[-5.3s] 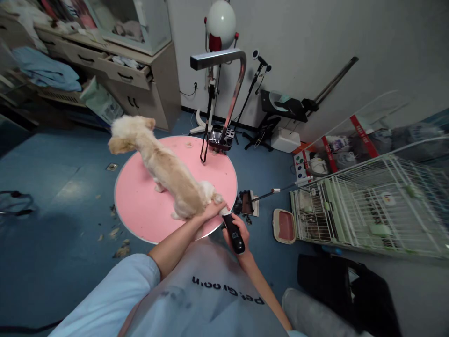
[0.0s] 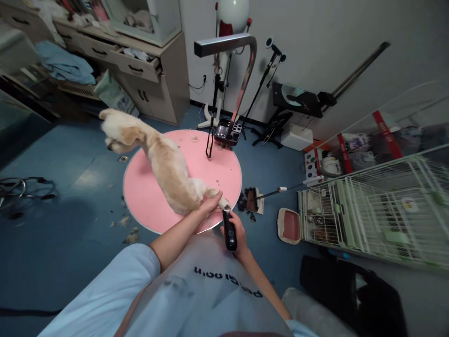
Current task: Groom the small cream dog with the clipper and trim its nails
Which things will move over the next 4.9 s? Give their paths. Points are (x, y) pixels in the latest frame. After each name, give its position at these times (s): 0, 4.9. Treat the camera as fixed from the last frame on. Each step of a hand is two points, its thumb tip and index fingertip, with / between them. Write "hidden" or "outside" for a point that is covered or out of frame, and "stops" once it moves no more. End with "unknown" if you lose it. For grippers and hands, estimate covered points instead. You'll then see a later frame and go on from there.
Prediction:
black and white electric clipper: (229, 230) (221, 209)
left hand: (222, 191)/(227, 202) (168, 152)/(160, 159)
right hand: (223, 230)/(228, 223) (214, 207)/(220, 204)

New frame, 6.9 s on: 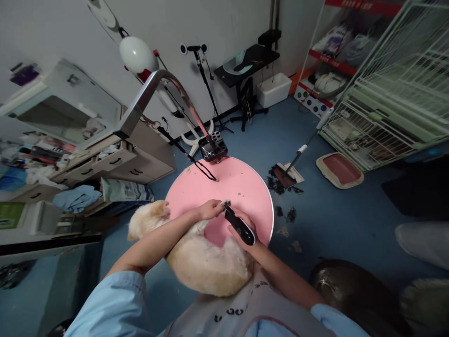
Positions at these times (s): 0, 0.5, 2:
black and white electric clipper: (239, 226) (235, 226) (231, 231)
left hand: (227, 206)/(221, 214) (225, 210)/(218, 217) (217, 216)/(223, 212)
right hand: (231, 227)/(234, 217) (232, 229)/(229, 217) (232, 231)/(225, 220)

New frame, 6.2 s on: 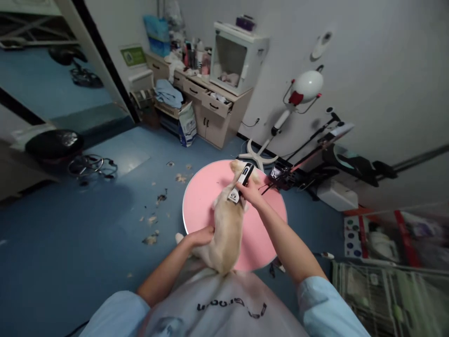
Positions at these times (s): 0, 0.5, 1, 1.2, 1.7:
small cream dog: (228, 223) (227, 230) (225, 232) (224, 231) (224, 234)
black and white electric clipper: (241, 182) (214, 192) (210, 191) (211, 190) (218, 201)
left hand: (218, 238)/(220, 240) (215, 233)/(215, 240) (208, 235)/(208, 242) stops
right hand: (235, 181)/(238, 181) (212, 190)/(216, 185) (206, 196)/(212, 189) (206, 196)/(212, 189) (215, 210)/(220, 203)

